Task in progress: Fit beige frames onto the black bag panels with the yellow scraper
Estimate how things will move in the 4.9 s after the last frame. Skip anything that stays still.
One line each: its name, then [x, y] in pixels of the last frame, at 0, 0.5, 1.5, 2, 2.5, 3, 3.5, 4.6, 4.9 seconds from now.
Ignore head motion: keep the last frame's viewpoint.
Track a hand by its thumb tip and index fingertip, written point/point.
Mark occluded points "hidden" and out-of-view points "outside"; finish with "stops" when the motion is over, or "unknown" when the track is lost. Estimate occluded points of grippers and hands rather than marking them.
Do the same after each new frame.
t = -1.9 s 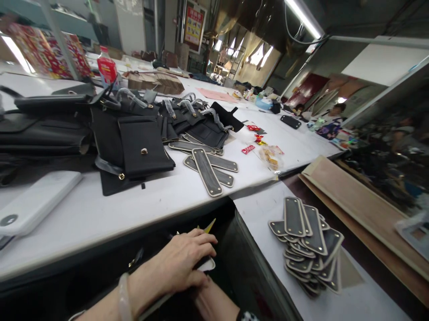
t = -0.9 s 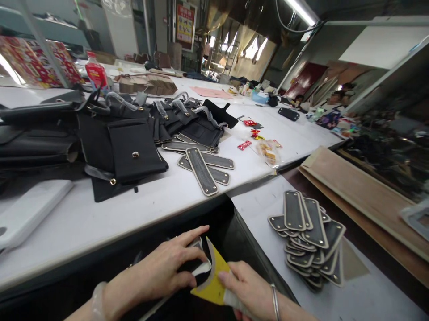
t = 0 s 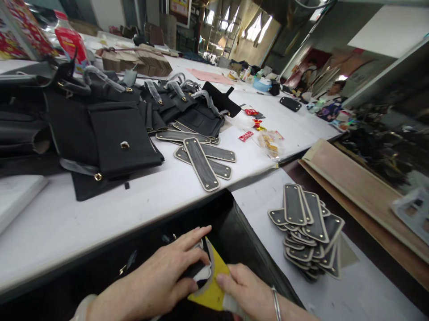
yellow scraper: [216, 287] [211, 287] [241, 283] [219, 264] [223, 247] [216, 241] [211, 238] [208, 265] [218, 258]
black bag with white-edged bottom: [176, 301] [174, 287] [150, 317] [158, 302] [165, 303] [168, 294] [169, 297] outside outside
left hand: [186, 288]/[208, 273] [181, 281]/[204, 263] [200, 245]/[204, 247] [198, 243]/[206, 240] [200, 246]/[205, 252] [193, 247]/[185, 211] [197, 243]/[205, 235] [190, 253]/[197, 240] [95, 292]/[118, 264]
right hand: [214, 273]/[216, 294] [209, 277]/[204, 297] [227, 276]/[213, 263] [209, 262]/[204, 243] [218, 236]/[211, 253] [209, 220]/[218, 232] [194, 223]/[207, 222] [197, 239]/[210, 247] [208, 232]/[218, 243]

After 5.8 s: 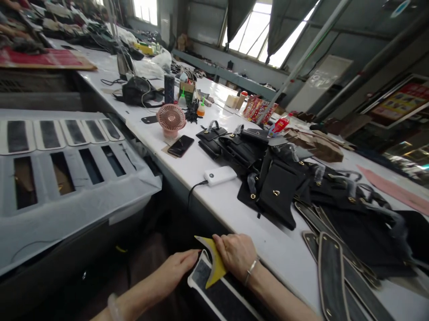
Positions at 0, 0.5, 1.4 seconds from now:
yellow scraper: [217, 259] [212, 255] [220, 271]
black bag with white-edged bottom: [227, 299] [217, 288] [225, 298]
left hand: [202, 252]/[214, 254] [196, 252]/[191, 225] [201, 262]/[209, 247]
right hand: [216, 235]/[223, 250] [203, 231]/[214, 239] [209, 245]/[219, 254]

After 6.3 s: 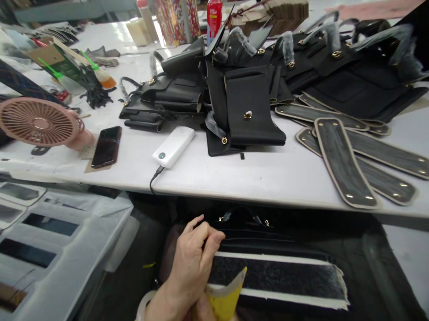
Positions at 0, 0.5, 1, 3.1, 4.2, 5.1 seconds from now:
black bag with white-edged bottom: [275, 279] [268, 293] [264, 293] [253, 280] [261, 288] [278, 298]
left hand: [219, 231]/[225, 242] [178, 253]/[198, 235] [192, 271]/[198, 240] unknown

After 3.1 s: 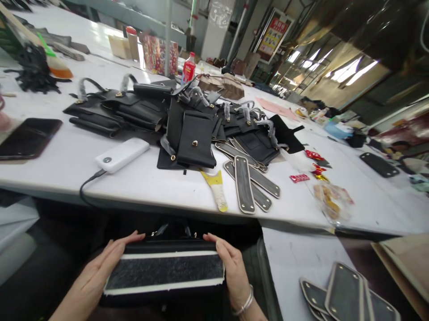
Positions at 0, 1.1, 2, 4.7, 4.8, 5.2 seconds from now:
black bag with white-edged bottom: [166, 271] [170, 274] [180, 277] [173, 239] stops
right hand: [219, 241]/[207, 237] [222, 262]/[224, 237] [227, 274]/[235, 247] unknown

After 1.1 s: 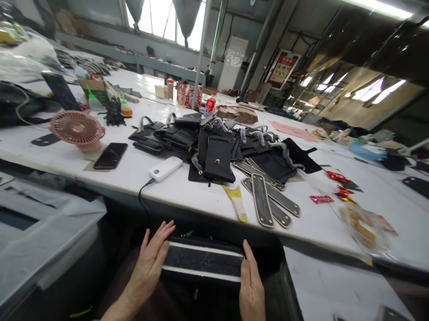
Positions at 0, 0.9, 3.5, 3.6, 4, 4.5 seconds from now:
black bag with white-edged bottom: [202, 262] [211, 264] [204, 235] stops
right hand: [244, 261]/[245, 241] [249, 271]/[255, 248] unknown

